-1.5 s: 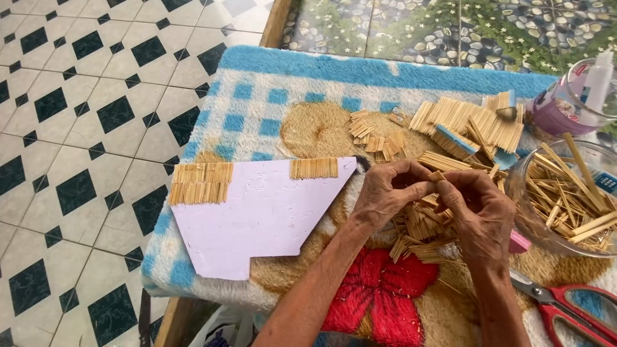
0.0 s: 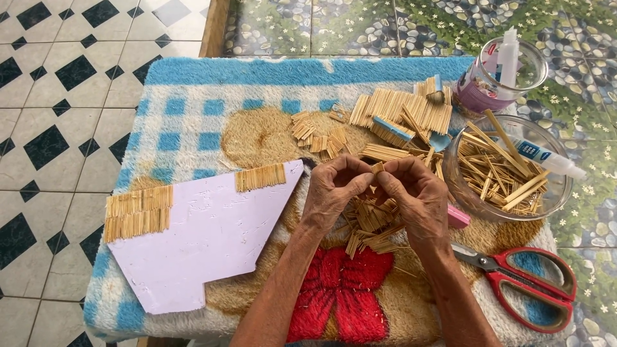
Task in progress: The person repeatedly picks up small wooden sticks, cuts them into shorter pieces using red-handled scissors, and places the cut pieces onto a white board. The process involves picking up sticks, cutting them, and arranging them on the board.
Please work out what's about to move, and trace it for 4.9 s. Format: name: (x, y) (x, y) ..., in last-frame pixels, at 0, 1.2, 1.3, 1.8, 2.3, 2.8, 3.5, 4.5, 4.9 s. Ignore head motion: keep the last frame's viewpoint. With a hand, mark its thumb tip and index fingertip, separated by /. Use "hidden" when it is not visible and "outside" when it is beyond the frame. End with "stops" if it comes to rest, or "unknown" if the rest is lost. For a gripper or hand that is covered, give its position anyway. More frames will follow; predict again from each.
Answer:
small piece of joined wooden sticks: (377, 168) (378, 171) (386, 165) (365, 131) (335, 116) stops
left hand: (376, 176)/(375, 171) (363, 168)/(366, 169) (363, 169)/(366, 172) (374, 178)/(378, 181) (322, 148)/(328, 148) (323, 150)/(331, 150) (330, 151)/(338, 153) (374, 176)/(374, 175) (377, 177)/(381, 166)
right hand: (380, 174)/(382, 172) (383, 172)/(382, 173) (392, 170)/(391, 168) (364, 137)/(370, 132) (341, 118)/(338, 111) (363, 226)/(351, 209) (394, 194)/(391, 180) (384, 196)/(400, 177) (384, 193)/(398, 177)

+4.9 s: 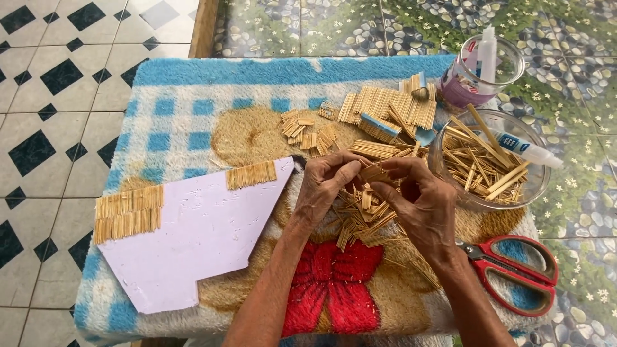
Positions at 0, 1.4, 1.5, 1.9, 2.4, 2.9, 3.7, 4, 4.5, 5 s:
rectangular strip of joined wooden sticks: (375, 173) (380, 178) (380, 179) (380, 175) (399, 174) (400, 167) (372, 173) (373, 173) stops
left hand: (365, 169)/(369, 158) (373, 178)/(376, 164) (372, 172)/(373, 163) (368, 170)/(373, 161) (368, 163)/(374, 162) (366, 183)/(369, 176) (366, 187)/(368, 182) (372, 189)/(374, 174) (379, 193)/(377, 172) (376, 181)/(375, 171)
right hand: (372, 184)/(385, 169) (407, 170)/(410, 175) (400, 181)/(409, 180) (397, 181)/(401, 177) (414, 182)/(418, 178) (413, 174)/(412, 172) (391, 179)/(393, 177) (392, 182)/(396, 180) (388, 184)/(396, 178) (399, 179)/(395, 174)

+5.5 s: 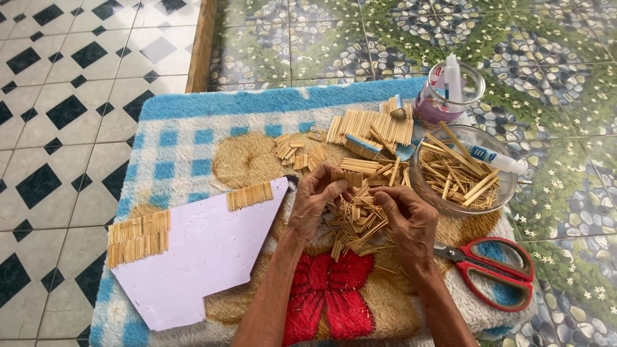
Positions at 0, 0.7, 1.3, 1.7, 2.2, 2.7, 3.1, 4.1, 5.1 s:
red-handled scissors: (465, 257) (465, 257) (469, 265) (487, 259) (412, 217) (404, 216) (400, 214) (403, 219) (396, 212)
rectangular strip of joined wooden sticks: (348, 178) (349, 183) (353, 186) (354, 184) (353, 185) (352, 189) (349, 193) (351, 198) (354, 197)
left hand: (347, 183)/(345, 178) (356, 189)/(353, 181) (359, 198)/(358, 189) (363, 198)/(371, 186) (362, 201)/(364, 194) (361, 201)/(363, 195) (361, 203)/(364, 196) (361, 208)/(365, 203) (356, 202)/(366, 203)
right hand: (376, 194)/(373, 194) (399, 194)/(393, 191) (495, 293)/(487, 260) (496, 293)/(503, 261) (413, 243)/(423, 211) (402, 241)/(412, 210) (389, 258)/(407, 206) (409, 237)/(406, 216) (399, 238)/(404, 210)

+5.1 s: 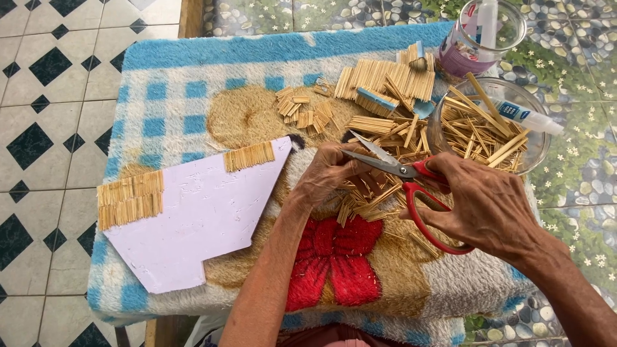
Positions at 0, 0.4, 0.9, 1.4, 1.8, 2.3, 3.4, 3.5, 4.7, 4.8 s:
red-handled scissors: (413, 175) (415, 181) (415, 182) (408, 177) (408, 179) (404, 173) (403, 170) (404, 169) (407, 125) (405, 125)
rectangular strip of joined wooden sticks: (366, 158) (366, 159) (368, 158) (365, 156) (368, 156) (366, 154) (367, 160) (368, 164) (362, 142) (359, 141)
left hand: (369, 164)/(380, 165) (371, 168)/(381, 170) (370, 168)/(382, 172) (373, 172)/(382, 175) (372, 172)/(384, 175) (374, 173)/(386, 174) (375, 177)/(385, 176) (376, 175)/(385, 174) (366, 153)/(362, 138) (372, 155)/(367, 144)
right hand: (415, 204)/(422, 173) (422, 200)/(428, 183) (422, 203)/(425, 183) (413, 196)/(421, 178) (416, 196)/(421, 177) (406, 189)/(418, 173) (401, 198)/(419, 174) (402, 199)/(419, 174) (373, 147)/(393, 137) (371, 147)/(390, 138)

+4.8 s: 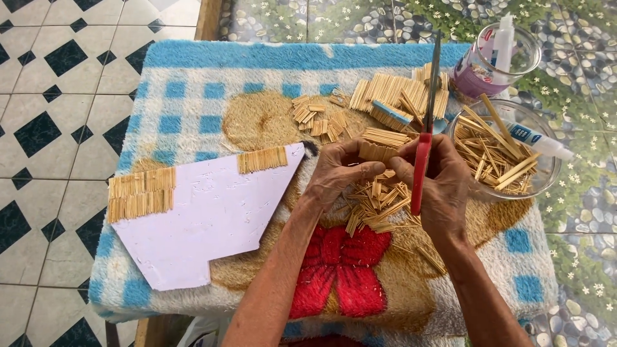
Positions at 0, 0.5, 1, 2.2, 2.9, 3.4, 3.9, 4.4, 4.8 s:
red-handled scissors: (425, 140) (434, 158) (442, 173) (419, 172) (420, 181) (422, 182) (421, 184) (427, 179) (422, 179)
rectangular strip of joined wooden sticks: (378, 152) (371, 148) (367, 148) (362, 153) (363, 155) (364, 156) (365, 161) stops
left hand: (390, 167)/(384, 155) (376, 160)/(379, 148) (376, 163)/(378, 154) (376, 165)/(377, 157) (375, 168)/(380, 158) stops
right hand: (390, 158)/(408, 151) (430, 183)/(441, 159) (427, 198)/(451, 174) (408, 216)/(428, 171) (421, 199)/(428, 185) (422, 213)/(430, 181) (420, 205)/(434, 188) (430, 196)/(437, 178) (413, 229)/(439, 180)

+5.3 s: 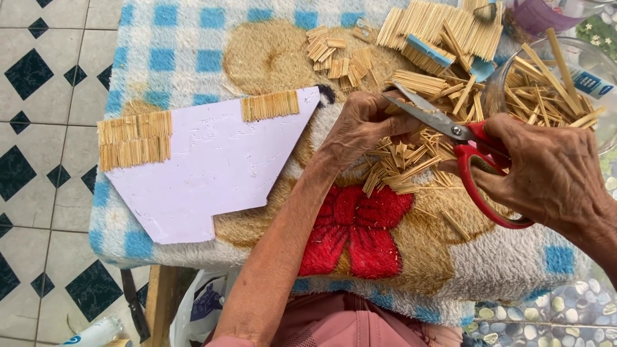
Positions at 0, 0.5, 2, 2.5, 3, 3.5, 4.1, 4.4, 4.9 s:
red-handled scissors: (467, 137) (472, 137) (460, 136) (457, 132) (521, 144) (489, 195) stops
rectangular strip of joined wooden sticks: (405, 108) (415, 110) (414, 108) (417, 112) (418, 103) (410, 78) (398, 40) (319, 43) (329, 46)
left hand: (412, 124)/(424, 113) (415, 120)/(424, 122) (420, 130)/(426, 139) (426, 132)/(421, 148) (416, 114)/(427, 115) (403, 93)/(415, 69) (394, 83)/(395, 41) (409, 90)/(419, 108) (389, 78)/(388, 81)
right hand: (464, 161)/(488, 144) (459, 182)/(486, 141) (447, 180)/(483, 147) (441, 183)/(479, 150) (495, 184)/(519, 162) (503, 224)/(506, 184) (404, 49)/(412, 49) (335, 33)/(338, 31) (430, 70)/(431, 66)

